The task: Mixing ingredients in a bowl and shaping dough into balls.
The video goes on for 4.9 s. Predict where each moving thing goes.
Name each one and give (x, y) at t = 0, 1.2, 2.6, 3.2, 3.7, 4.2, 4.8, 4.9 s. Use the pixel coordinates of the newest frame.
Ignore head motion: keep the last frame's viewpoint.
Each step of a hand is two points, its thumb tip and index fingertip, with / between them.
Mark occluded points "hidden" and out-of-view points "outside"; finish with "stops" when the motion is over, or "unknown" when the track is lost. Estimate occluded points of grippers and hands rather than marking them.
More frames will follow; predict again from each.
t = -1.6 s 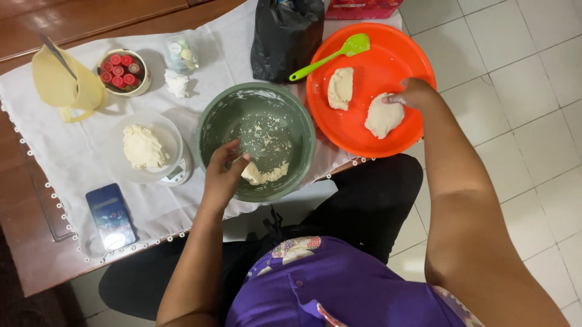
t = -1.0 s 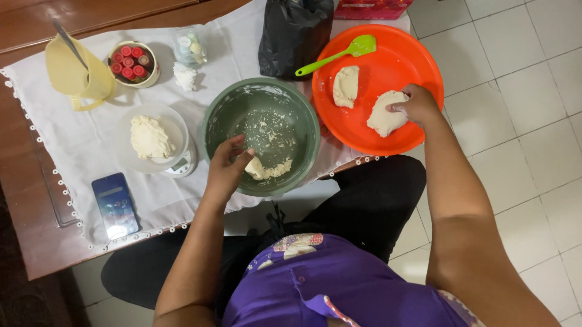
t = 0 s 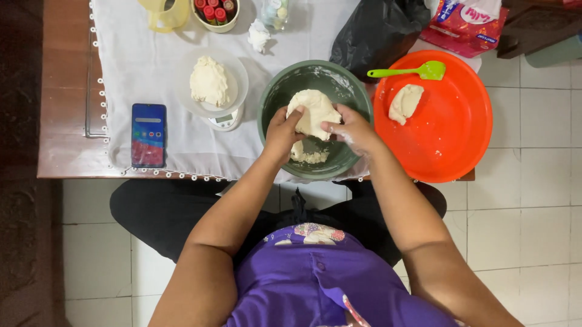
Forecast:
large round dough piece: (314, 113) (298, 107) (467, 90) (460, 85) stops
rough dough lump: (209, 82) (209, 82) (209, 82) (209, 82) (209, 82) (209, 82) (220, 75) (224, 70)
left hand: (300, 107)/(299, 107) (307, 107)/(286, 98) (307, 110)/(299, 97) (315, 117)/(312, 97) (288, 112)/(285, 99) (204, 100)/(188, 85) (202, 100)/(188, 85) (194, 89)/(179, 79)
right hand: (322, 124)/(327, 108) (326, 142)/(331, 117) (478, 88)/(472, 99) (475, 89)/(473, 96) (319, 125)/(315, 116) (237, 80)/(249, 70) (226, 75)/(238, 62) (231, 70)/(244, 57)

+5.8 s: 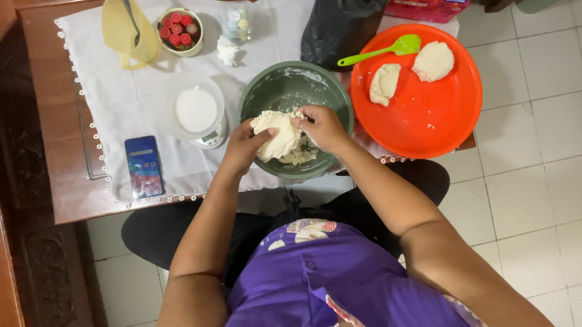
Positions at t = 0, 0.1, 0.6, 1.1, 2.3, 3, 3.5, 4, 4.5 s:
large round dough piece: (434, 61) (434, 61) (434, 61) (434, 61) (434, 61) (434, 61) (434, 61) (434, 61) (422, 65)
rough dough lump: (276, 134) (278, 139) (267, 131) (275, 139) (449, 98) (445, 92) stops
oblong dough piece: (385, 84) (385, 84) (385, 84) (385, 84) (385, 84) (385, 84) (385, 84) (369, 66) (370, 74)
left hand: (276, 130)/(270, 125) (277, 136)/(271, 129) (269, 130)/(262, 121) (278, 139)/(272, 128) (274, 127)/(268, 113) (275, 124)/(266, 110) (274, 122)/(266, 110) (274, 121)/(267, 110) (266, 126)/(259, 114)
right hand: (296, 123)/(295, 114) (296, 127)/(294, 119) (301, 128)/(303, 127) (291, 122)/(293, 117) (451, 98)/(447, 107) (448, 104)/(444, 116) (370, 81)/(401, 74) (366, 63)/(389, 68) (422, 69)/(437, 67)

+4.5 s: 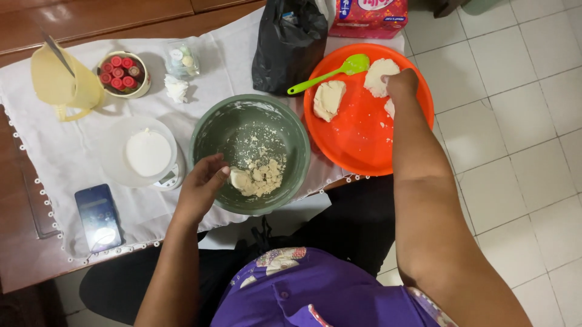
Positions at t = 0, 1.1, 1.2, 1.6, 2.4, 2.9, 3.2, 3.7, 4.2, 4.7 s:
large round dough piece: (381, 77) (262, 151) (263, 152) (284, 139) (375, 75) stops
rough dough lump: (391, 108) (391, 108) (391, 108) (391, 108) (391, 108) (393, 104) (395, 105) (352, 133) stops
left hand: (227, 170)/(221, 156) (258, 163)/(254, 160) (258, 163)/(256, 160) (265, 181)/(261, 162) (257, 174)/(252, 157) (263, 174)/(257, 157) (259, 174)/(255, 157) (267, 176)/(262, 160) stops
right hand: (382, 80)/(396, 76) (270, 149)/(284, 127) (271, 150)/(285, 129) (292, 136)/(303, 120) (380, 75)/(393, 63) (382, 118)/(400, 92) (385, 116)/(402, 94) (354, 131)/(367, 114) (391, 124)/(388, 126) (379, 134)/(379, 133)

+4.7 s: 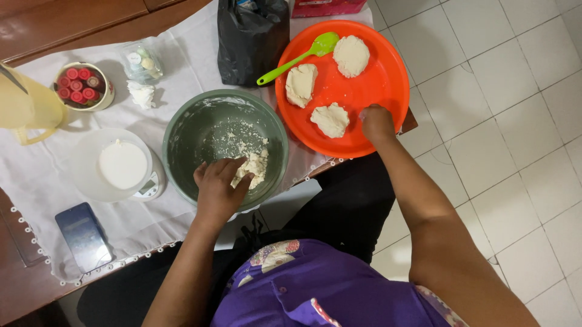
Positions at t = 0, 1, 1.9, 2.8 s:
green mixing bowl: (226, 151) (226, 151) (240, 140) (254, 161)
crumbly dough scraps: (252, 169) (252, 169) (252, 169) (252, 192)
left hand: (253, 175)/(245, 159) (253, 178)/(246, 162) (211, 178)/(201, 178) (199, 173)/(193, 168)
right hand: (361, 119)/(362, 118) (364, 123)/(361, 125) (251, 144)/(247, 137) (229, 202)/(219, 185)

